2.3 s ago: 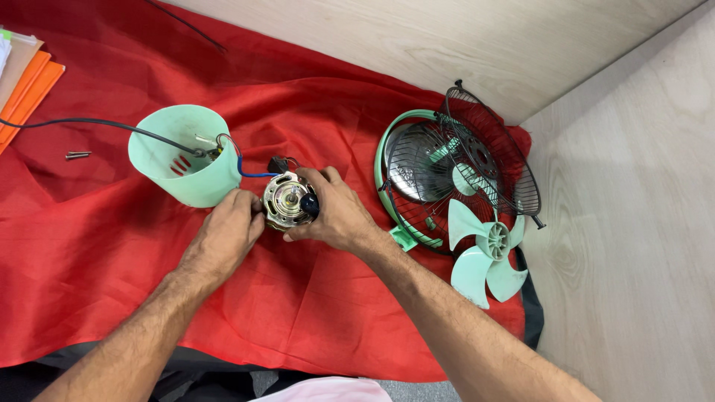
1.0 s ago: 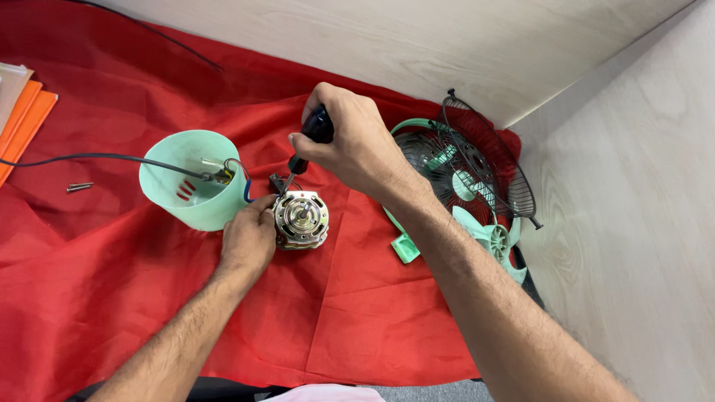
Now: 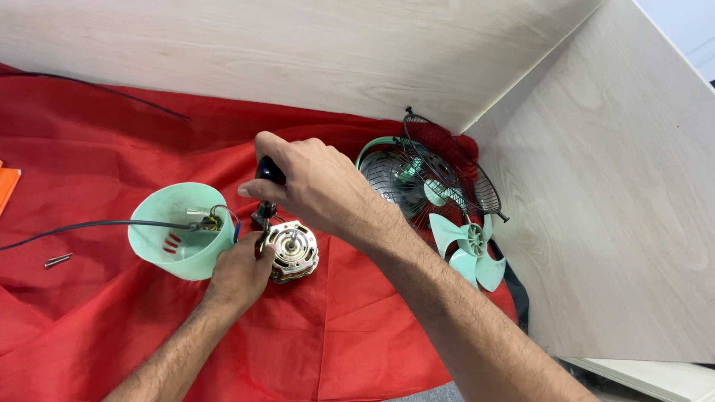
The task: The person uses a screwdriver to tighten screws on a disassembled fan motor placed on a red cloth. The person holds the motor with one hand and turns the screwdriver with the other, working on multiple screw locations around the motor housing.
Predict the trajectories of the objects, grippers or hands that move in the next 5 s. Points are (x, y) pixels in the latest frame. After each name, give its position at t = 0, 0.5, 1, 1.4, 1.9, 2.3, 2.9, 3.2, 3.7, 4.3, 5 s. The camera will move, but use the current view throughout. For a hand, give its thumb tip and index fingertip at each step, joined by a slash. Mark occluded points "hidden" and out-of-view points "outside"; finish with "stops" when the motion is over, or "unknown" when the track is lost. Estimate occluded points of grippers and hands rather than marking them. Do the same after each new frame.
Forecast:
black-handled screwdriver: (268, 184) (289, 181) (291, 188) (289, 192) (289, 196) (279, 193) (306, 149) (299, 160) (281, 187) (280, 187) (262, 205)
left hand: (271, 243)/(266, 238) (289, 212)/(281, 159) (291, 218)/(286, 203) (293, 222)/(289, 208) (289, 219)/(290, 200) (277, 217)/(276, 192) (271, 231)/(252, 205) (269, 250)/(252, 239) (261, 250)/(261, 241) (259, 252)/(257, 240) (262, 247)/(260, 242)
right hand: (241, 188)/(274, 166) (267, 197)/(282, 175) (270, 177)/(310, 183) (296, 192)/(288, 187) (282, 196)/(296, 174) (283, 190)/(275, 179) (286, 142)/(316, 139) (280, 150)/(309, 150) (263, 186)/(289, 176) (262, 187)/(290, 178) (252, 219)/(267, 202)

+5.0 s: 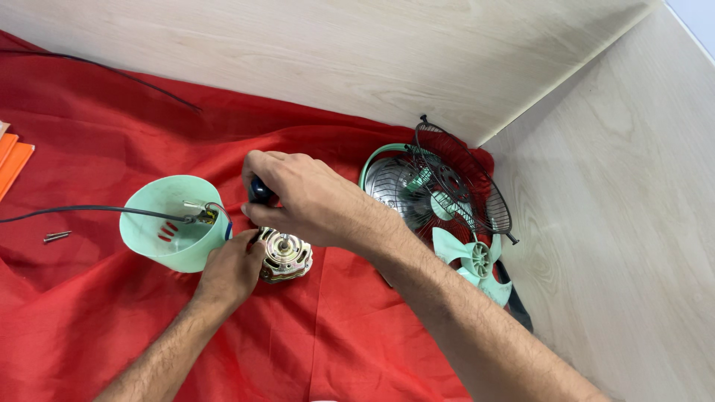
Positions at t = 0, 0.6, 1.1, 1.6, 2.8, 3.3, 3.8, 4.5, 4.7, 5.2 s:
black-handled screwdriver: (260, 197) (258, 195) (265, 189) (268, 181) (264, 181) (262, 177) (264, 180) (270, 178) (265, 178) (262, 188)
metal fan motor: (285, 254) (284, 256) (285, 254) (283, 254) (283, 254) (283, 254) (283, 254) (285, 250) (283, 251) (270, 237)
left hand: (262, 240)/(261, 235) (257, 238)/(257, 235) (268, 239)/(258, 223) (271, 205)/(265, 187) (273, 209)/(273, 183) (276, 206)/(273, 186) (275, 212)/(265, 198) (258, 228)/(263, 233) (254, 236)/(257, 225) (268, 236)/(259, 192)
right hand: (249, 209)/(266, 193) (236, 204)/(262, 187) (239, 195)/(282, 190) (240, 174)/(295, 174) (248, 172)/(277, 156) (249, 174)/(279, 165) (255, 179)/(277, 172) (251, 178)/(281, 181) (254, 185)/(278, 187) (262, 202)/(284, 192)

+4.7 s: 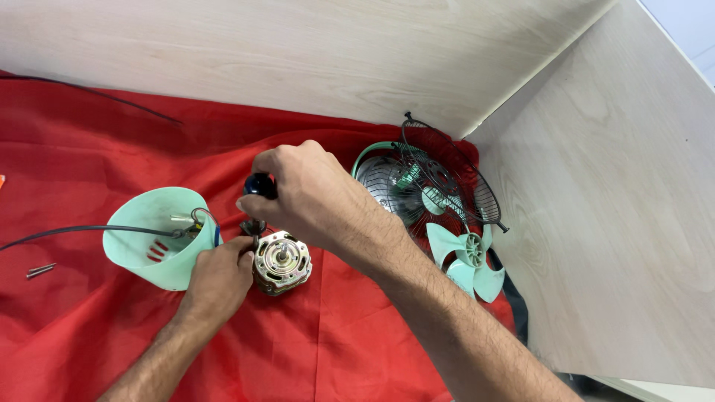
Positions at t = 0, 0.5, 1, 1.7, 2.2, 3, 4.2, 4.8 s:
black-handled screwdriver: (259, 193) (257, 204) (264, 198) (272, 197) (267, 204) (269, 209) (272, 228) (280, 240)
metal fan motor: (281, 262) (270, 253) (270, 253) (282, 260) (282, 256) (286, 257) (288, 265) (284, 264)
left hand: (250, 249)/(252, 237) (266, 250)/(253, 206) (269, 219)/(261, 202) (258, 254)/(247, 239) (274, 236)/(264, 218) (261, 256)/(262, 242) (270, 277)/(261, 254) (279, 281)/(260, 254)
right hand: (249, 202)/(273, 201) (259, 219)/(280, 206) (239, 188)/(286, 186) (249, 189)/(294, 187) (251, 194)/(279, 188) (262, 215)/(279, 198) (267, 234)/(293, 223) (266, 247)/(304, 241)

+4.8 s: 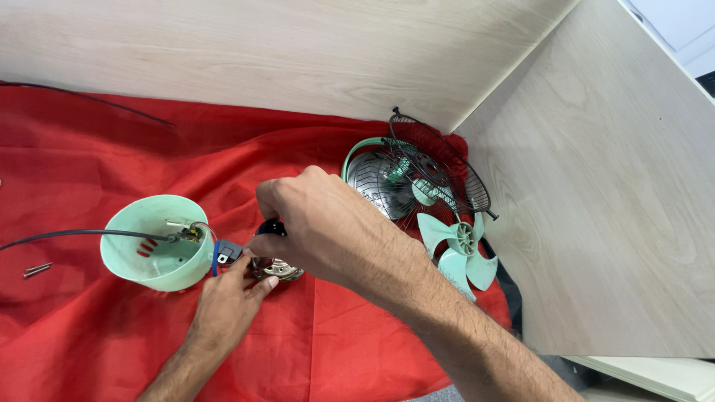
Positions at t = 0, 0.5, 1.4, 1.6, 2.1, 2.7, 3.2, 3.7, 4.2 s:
left hand: (274, 278)/(255, 253) (272, 284)/(260, 257) (275, 289)/(245, 259) (277, 278)/(261, 226) (279, 263)/(272, 237) (281, 264)/(276, 234) (293, 261)/(282, 236) (293, 260)/(285, 238) (294, 263)/(281, 245)
right hand: (258, 243)/(294, 236) (250, 253)/(279, 236) (271, 259)/(271, 236) (274, 261)/(271, 235) (255, 230)/(297, 237) (267, 224)/(309, 231) (284, 227)/(318, 235) (266, 235)/(296, 225) (288, 244)/(292, 226)

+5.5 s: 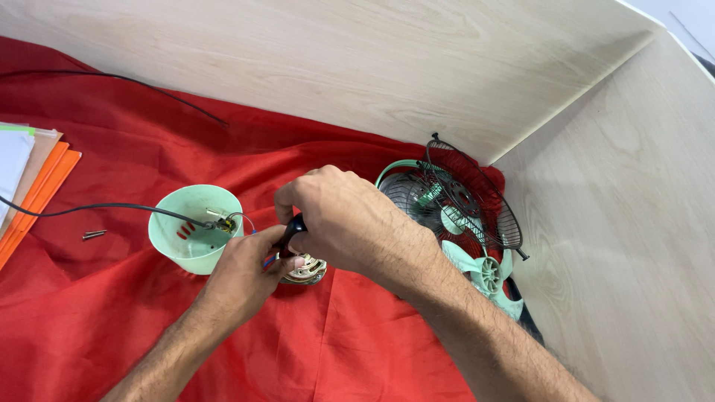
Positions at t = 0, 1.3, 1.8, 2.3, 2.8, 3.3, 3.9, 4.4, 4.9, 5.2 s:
left hand: (303, 261)/(294, 246) (305, 262)/(298, 246) (305, 264)/(290, 256) (308, 257)/(298, 244) (306, 263)/(303, 247) (307, 261)/(305, 247) (307, 264)/(310, 245) (304, 268)/(305, 253) (310, 266)/(297, 260) (299, 260)/(303, 254)
right hand: (284, 239)/(287, 218) (283, 237)/(296, 215) (274, 238)/(281, 204) (291, 238)/(350, 237) (290, 229)/(319, 230) (270, 236)/(290, 199) (278, 230)/(308, 227) (271, 247)/(309, 219) (289, 239)/(348, 250) (273, 236)/(318, 220)

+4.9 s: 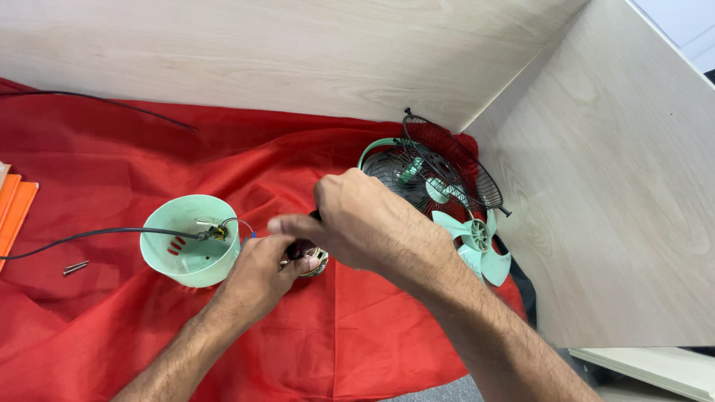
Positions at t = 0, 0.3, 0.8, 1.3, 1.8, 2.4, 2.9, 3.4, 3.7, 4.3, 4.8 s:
right hand: (299, 237)/(357, 237) (285, 237)/(326, 213) (300, 220)/(329, 217) (302, 235)/(310, 215) (312, 245)/(301, 220) (301, 241)/(353, 230) (298, 231)/(333, 223) (304, 248)/(306, 220) (302, 240)/(325, 228) (302, 237)/(340, 220) (308, 227)/(340, 221)

